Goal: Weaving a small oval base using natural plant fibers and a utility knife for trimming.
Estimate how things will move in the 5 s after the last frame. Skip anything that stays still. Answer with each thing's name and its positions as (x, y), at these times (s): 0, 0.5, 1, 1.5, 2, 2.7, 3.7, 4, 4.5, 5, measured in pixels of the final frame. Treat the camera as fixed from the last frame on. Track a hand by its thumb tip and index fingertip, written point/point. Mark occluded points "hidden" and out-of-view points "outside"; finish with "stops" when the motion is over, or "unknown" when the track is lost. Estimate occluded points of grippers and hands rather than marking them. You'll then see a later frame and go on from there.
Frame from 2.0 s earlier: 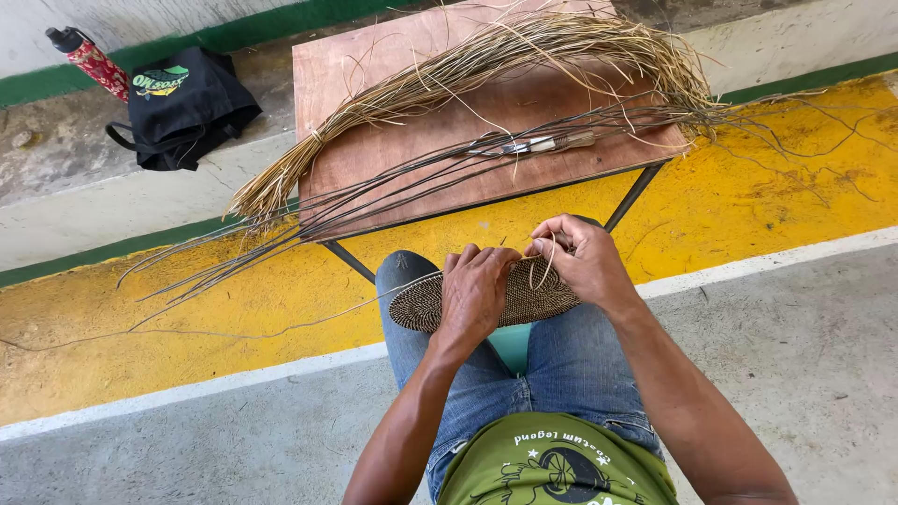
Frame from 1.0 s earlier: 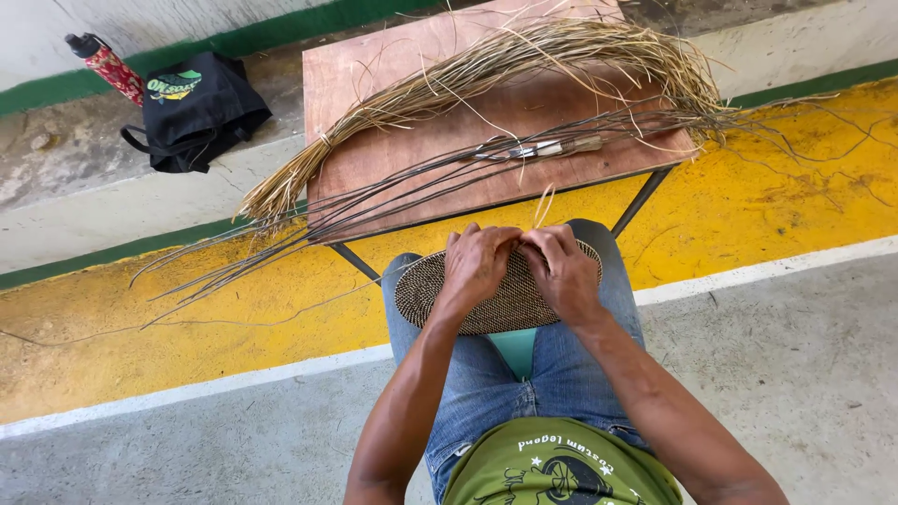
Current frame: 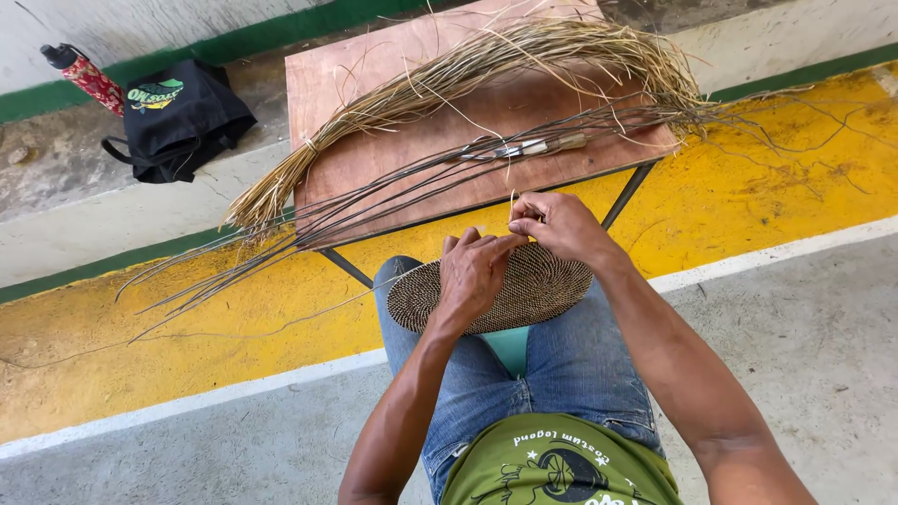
short pale weaving fiber: (512, 205) (517, 210) (514, 265) (514, 284) (535, 272) (537, 275) (522, 226) (513, 210) (512, 215) (514, 291)
left hand: (510, 253)/(525, 239) (509, 248)/(524, 236) (510, 247)/(522, 238) (504, 248)/(504, 244) (506, 269)/(507, 262) (510, 278)/(507, 270) (512, 267)/(515, 259) (504, 258)/(520, 245) stops
right hand: (512, 226)/(515, 222) (521, 255)/(523, 242) (513, 299)/(506, 293) (549, 278)/(547, 258) (530, 243)/(526, 234) (526, 255)/(519, 259) (527, 245)/(524, 240) (516, 235)/(514, 227) (519, 264)/(519, 253) (511, 354)/(505, 348)

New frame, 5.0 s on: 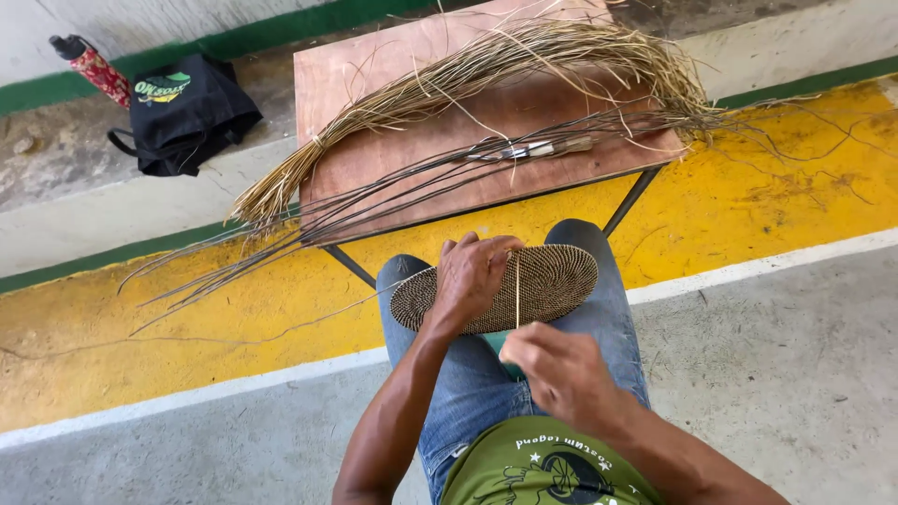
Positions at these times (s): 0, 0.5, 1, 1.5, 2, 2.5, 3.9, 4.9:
oval woven base: (494, 289) (494, 303) (493, 310) (494, 313) (493, 312) (498, 309) (494, 312) (500, 306)
short pale weaving fiber: (518, 292) (526, 293) (539, 300) (540, 309) (539, 300) (534, 315) (551, 291) (510, 237)
left hand: (507, 256)/(520, 244) (499, 279)/(503, 271) (503, 293)/(502, 285) (505, 301)/(502, 289) (505, 301)/(493, 295) (511, 314)/(498, 316) (515, 298)/(509, 291) (504, 282)/(525, 262)
right hand: (514, 355)/(508, 348) (538, 270)/(530, 251) (531, 273)/(526, 266) (530, 281)/(527, 278) (525, 287)/(522, 280) (530, 305)/(532, 294) (547, 291)/(541, 281) (515, 254)/(518, 245)

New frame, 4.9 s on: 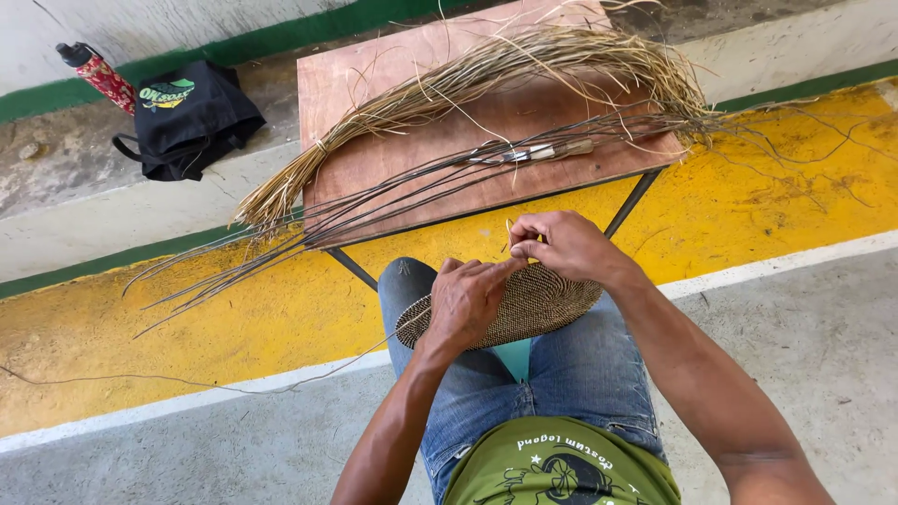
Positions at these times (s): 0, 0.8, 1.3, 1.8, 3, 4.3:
short pale weaving fiber: (509, 236) (513, 237) (507, 279) (513, 285) (530, 283) (507, 247)
left hand: (504, 281)/(524, 260) (503, 266)/(518, 247) (500, 268)/(514, 248) (500, 267)/(508, 249) (503, 286)/(501, 280) (509, 283)/(511, 273)
right hand: (514, 252)/(517, 244) (532, 263)/(536, 253) (509, 311)/(503, 299) (519, 335)/(505, 322) (524, 264)/(520, 252) (514, 258)/(511, 249)

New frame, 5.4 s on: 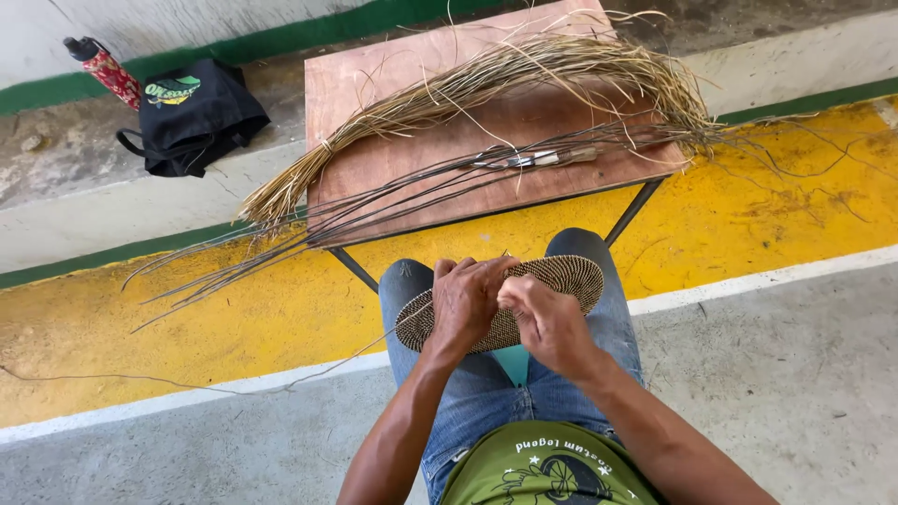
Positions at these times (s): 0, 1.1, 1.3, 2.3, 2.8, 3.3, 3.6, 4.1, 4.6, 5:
short pale weaving fiber: (505, 275) (530, 289) (527, 292) (517, 268) (511, 279) (512, 297) (515, 305) (509, 280) (519, 291) (519, 291)
left hand: (506, 272)/(516, 261) (504, 292)/(498, 276) (504, 293)/(498, 279) (500, 281)/(498, 271) (501, 282)/(496, 275) (503, 288)/(496, 282) (505, 289)/(497, 284) (507, 291)/(497, 286) (500, 299)/(495, 279) (504, 303)/(500, 294)
right hand: (506, 303)/(505, 288) (523, 269)/(518, 259) (521, 275)/(516, 264) (523, 311)/(518, 300) (518, 308)/(514, 295) (511, 332)/(514, 321) (515, 341)/(518, 329) (508, 272)/(503, 258) (516, 282)/(509, 270) (511, 287)/(503, 286)

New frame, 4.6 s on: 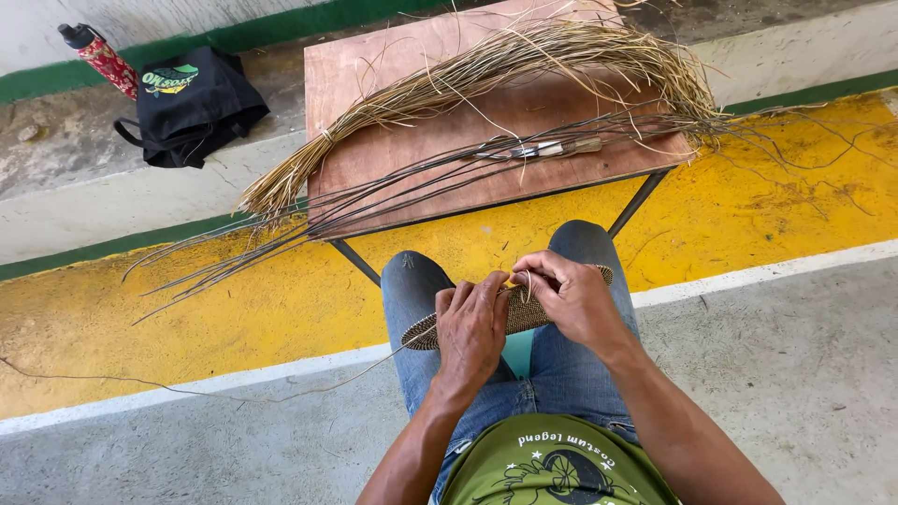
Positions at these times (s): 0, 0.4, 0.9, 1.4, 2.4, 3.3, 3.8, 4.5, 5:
short pale weaving fiber: (528, 286) (528, 287) (517, 268) (503, 256) (513, 287) (538, 356) stops
left hand: (507, 294)/(503, 274) (512, 298)/(508, 289) (511, 291)/(507, 284) (499, 286)/(509, 266) (505, 276)/(509, 260) (463, 347)/(452, 330) (501, 349)/(474, 355) (512, 319)/(480, 332) (490, 314)/(481, 302)
right hand: (524, 278)/(518, 265) (519, 282)/(510, 281) (520, 285)/(521, 272) (511, 251)/(513, 239) (514, 309)/(514, 298) (547, 314)/(539, 301) (546, 321)/(536, 312) (535, 314)/(530, 304) (535, 303)/(527, 292)

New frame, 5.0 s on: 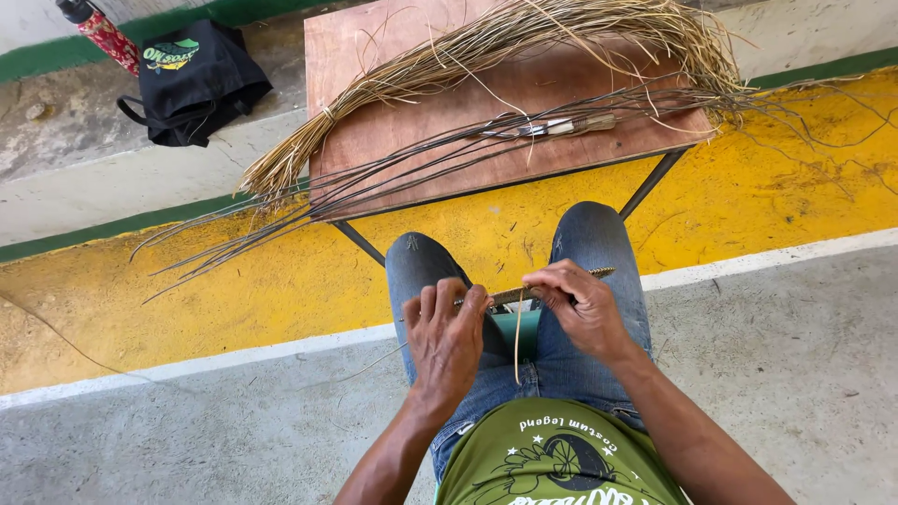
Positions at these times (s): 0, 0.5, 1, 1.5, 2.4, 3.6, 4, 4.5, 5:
short pale weaving fiber: (518, 337) (504, 291) (506, 228) (501, 267) (508, 272) (506, 268) (499, 265) (496, 244) (484, 247)
left hand: (490, 302)/(480, 290) (502, 269)/(499, 261) (504, 272)/(502, 265) (503, 273)/(501, 266) (508, 282)/(504, 274) (510, 286)/(506, 275) (505, 272)/(503, 264) (499, 272)/(515, 251) (497, 264)/(503, 247)
right hand: (537, 291)/(528, 279) (516, 285)/(516, 264) (517, 238)/(533, 197) (516, 240)/(511, 229) (519, 260)/(517, 255) (516, 268)/(507, 242) (522, 274)/(522, 263) (505, 241)/(509, 233) (509, 265)/(511, 252)

